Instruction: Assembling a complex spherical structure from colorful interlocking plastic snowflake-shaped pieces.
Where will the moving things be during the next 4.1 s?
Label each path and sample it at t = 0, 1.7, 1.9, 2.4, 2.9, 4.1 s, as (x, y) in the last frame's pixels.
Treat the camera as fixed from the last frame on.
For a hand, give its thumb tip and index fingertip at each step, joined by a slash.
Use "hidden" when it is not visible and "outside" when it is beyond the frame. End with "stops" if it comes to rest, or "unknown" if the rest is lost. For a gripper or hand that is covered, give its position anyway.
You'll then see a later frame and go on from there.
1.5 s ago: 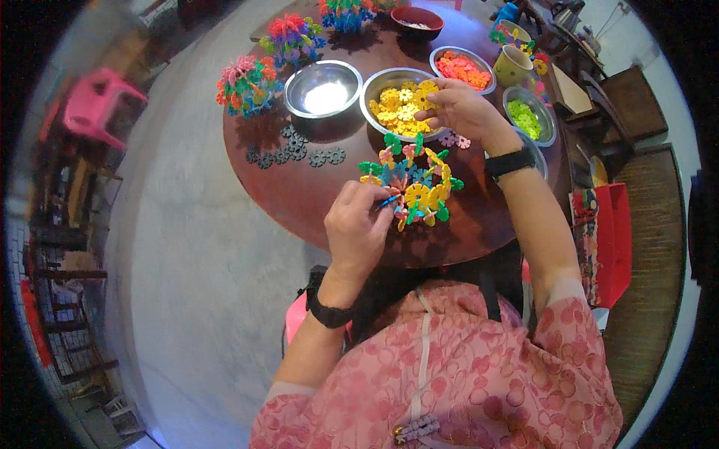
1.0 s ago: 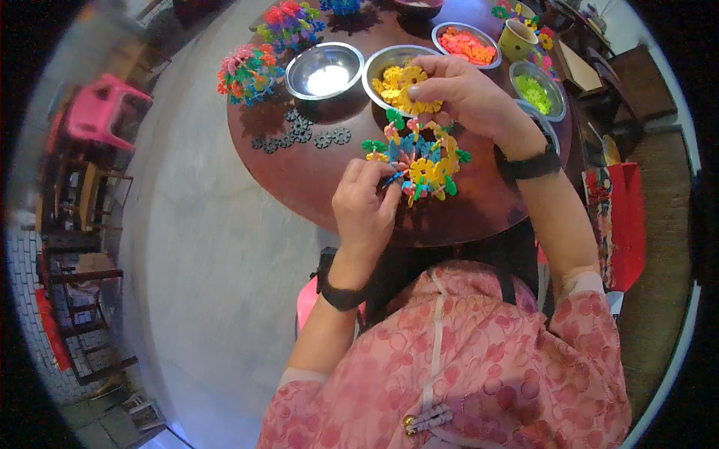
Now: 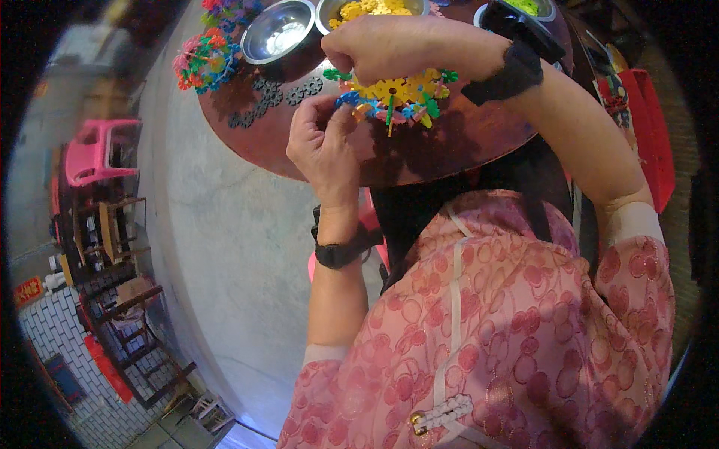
multicolored snowflake sphere with yellow ring: (393, 92) (404, 92) (400, 95) (403, 90) (411, 95) (421, 97)
yellow snowflake piece: hidden hidden hidden (377, 83) (388, 90) (375, 48)
left hand: (342, 101)/(337, 99) (353, 104)/(354, 94) (357, 107)/(356, 98) (365, 104)/(356, 97) (372, 107)/(364, 101) (362, 105)/(350, 57)
right hand: (346, 76)/(343, 69) (371, 87)/(357, 74) (357, 83)/(346, 72) (371, 57)/(369, 47) (384, 80)/(396, 68) (376, 53)/(354, 48)

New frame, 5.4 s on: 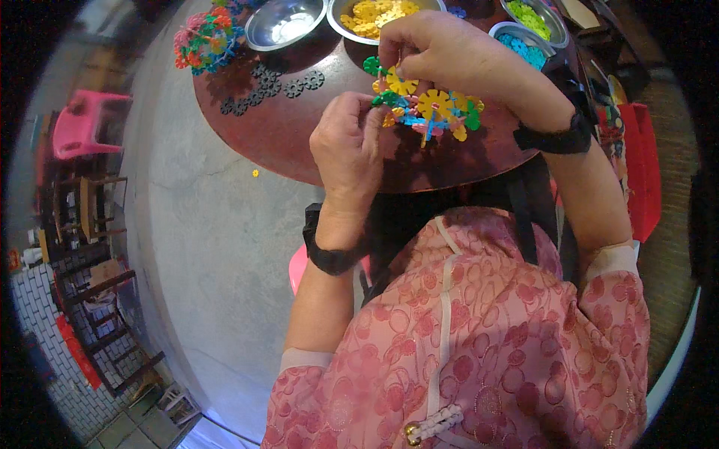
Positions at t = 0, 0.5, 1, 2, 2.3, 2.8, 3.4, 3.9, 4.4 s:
multicolored snowflake sphere with yellow ring: (425, 103) (432, 108) (435, 113) (439, 108) (422, 94) (421, 94) (418, 99) stops
yellow snowflake piece: (401, 82) (410, 94) (418, 105) hidden hidden hidden hidden hidden hidden
left hand: (378, 100)/(369, 101) (391, 111)/(383, 108) (395, 117)/(390, 109) (390, 102)/(382, 80) (378, 103)/(369, 93) (377, 105)/(368, 97) (383, 108)/(373, 99) (378, 110)/(369, 100) (379, 114)/(371, 101)
right hand: (402, 71)/(397, 69) (403, 77)/(395, 75) (404, 88)/(398, 86) (414, 76)/(396, 66) (402, 10)/(392, 1) (397, 17)/(399, 10) (407, 75)/(405, 62) (397, 74)/(390, 64) (403, 83)/(392, 72)

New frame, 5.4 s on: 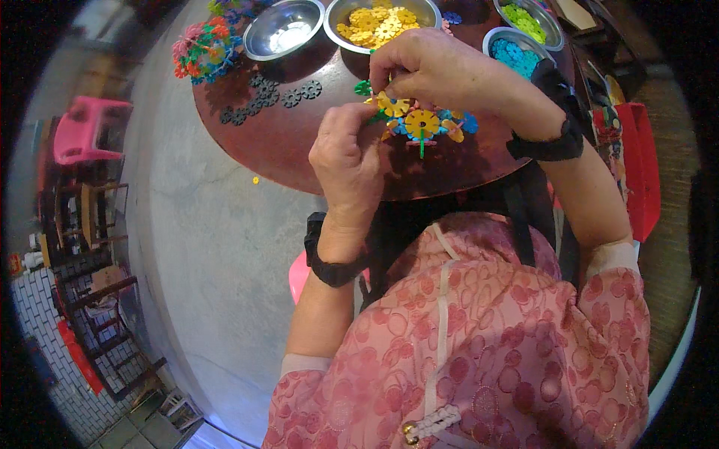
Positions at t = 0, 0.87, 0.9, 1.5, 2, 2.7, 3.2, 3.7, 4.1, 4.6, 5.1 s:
multicolored snowflake sphere with yellow ring: (416, 113) (419, 115) (419, 116) (420, 115) (412, 115) (402, 99) (402, 98) (402, 101) (399, 107) (404, 105) (407, 100)
yellow snowflake piece: (393, 104) (394, 100) (393, 101) (390, 101) (377, 89) (363, 86) (364, 88) (361, 86) hidden hidden hidden
yellow snowflake piece: hidden hidden hidden hidden hidden hidden hidden (376, 70) (377, 98) (380, 91) (380, 87)
left hand: (374, 122)/(370, 108) (382, 120)/(374, 114) (382, 122)/(374, 115) (382, 125)/(378, 111) (372, 120)/(364, 110) (360, 114)/(353, 110) (364, 119)/(356, 111) (365, 116)/(358, 108) (358, 113)/(349, 106) (357, 113)/(351, 107) (354, 107)/(352, 100)
right hand: (388, 86)/(381, 81) (399, 88)/(393, 77) (398, 90)/(393, 79) (397, 91)/(391, 79) (403, 92)/(394, 77) (375, 36)/(369, 30) (368, 25)/(369, 18) (385, 47)/(369, 45) (387, 80)/(375, 74) (386, 78)/(379, 72) (387, 77)/(380, 71)

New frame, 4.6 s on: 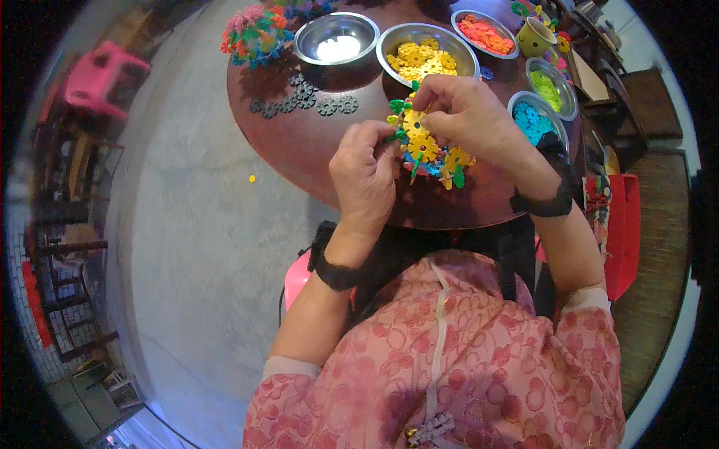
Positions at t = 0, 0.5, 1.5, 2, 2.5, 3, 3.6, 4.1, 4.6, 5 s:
metal bowl of yellow pieces: (427, 58) (427, 58) (427, 58) (427, 58) (427, 58) (427, 58) (428, 59) (424, 40) (414, 17) (408, 11)
left hand: (390, 138)/(387, 131) (388, 132)/(388, 125) (395, 144)/(397, 130) (395, 145)/(397, 133) (439, 174)/(398, 94) (434, 173)/(412, 110) (395, 102)/(396, 84) (404, 60)/(400, 51) (405, 46)/(401, 32) (407, 53)/(402, 34)
right hand: (426, 114)/(420, 106) (428, 113)/(422, 106) (425, 124)/(422, 115) (467, 114)/(467, 86) (435, 188)/(449, 96) (434, 195)/(443, 107) (599, 129)/(609, 97) (571, 145)/(575, 129) (567, 152)/(570, 138) (567, 152)/(569, 139)

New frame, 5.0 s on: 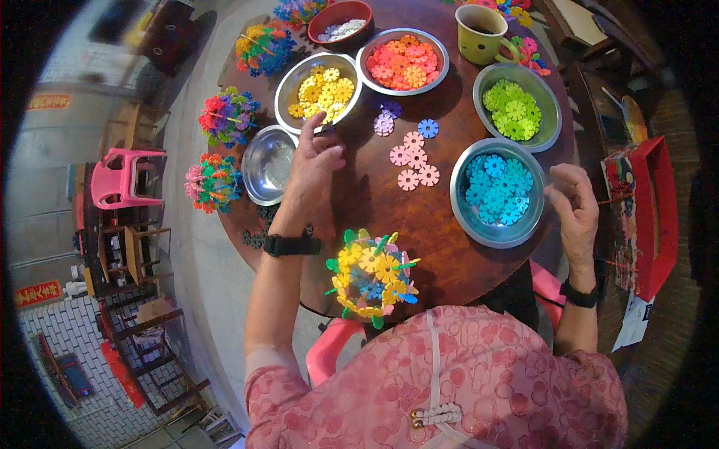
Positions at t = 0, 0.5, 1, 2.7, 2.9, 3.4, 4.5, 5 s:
multicolored snowflake sphere with yellow ring: (372, 276) (372, 276) (372, 276) (372, 276) (374, 270) (328, 253) (383, 246) (390, 240)
bunch of pink snowflake pieces: (412, 163) (412, 163) (416, 169) (360, 184) stops
purple snowflake piece: (391, 109) (389, 114) (400, 138) (342, 174) stops
left hand: (339, 146)/(329, 117) (395, 152)/(405, 119) (382, 179)/(407, 152) (376, 305)/(347, 230) (394, 300)/(360, 226) (304, 261)/(301, 218) (395, 284)/(332, 237) (377, 260)/(336, 231)
right hand: (553, 188)/(554, 169) (554, 191)/(554, 175) (551, 189)/(549, 174) (539, 177)/(539, 158) (536, 179)/(535, 160) (536, 179)/(535, 159) (556, 171)/(555, 150) (435, 105)/(414, 78)

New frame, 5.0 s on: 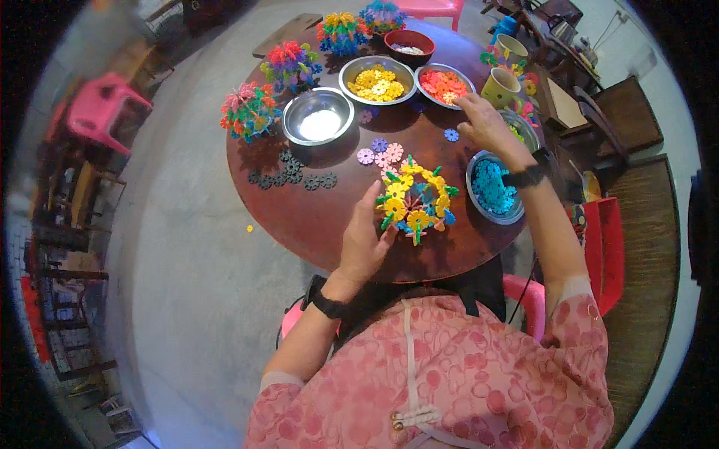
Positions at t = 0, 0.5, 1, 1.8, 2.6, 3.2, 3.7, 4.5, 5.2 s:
multicolored snowflake sphere with yellow ring: (417, 200) (418, 201) (403, 195) (392, 200) (396, 198) (389, 195) (390, 195) (394, 194) (387, 190)
metal bowl of orange pieces: (445, 85) (449, 87) (435, 128) (435, 154) stops
orange snowflake piece: hidden hidden hidden hidden hidden hidden (447, 169) (438, 177) (446, 223)
left hand: (391, 223)/(375, 179) (392, 223)/(372, 178) (375, 212)/(361, 173) (344, 190)/(337, 165) (382, 218)/(366, 176) (376, 212)/(358, 174) (373, 208)/(356, 173) (376, 209)/(359, 174) (371, 202)/(354, 170)
right hand: (463, 121)/(456, 98) (448, 100)/(446, 99) (448, 143)/(445, 141) (469, 138)/(459, 125) (464, 136)/(460, 125) (456, 131)/(456, 128) (451, 177)/(446, 162) (443, 175)/(444, 167) (450, 222)/(453, 214)

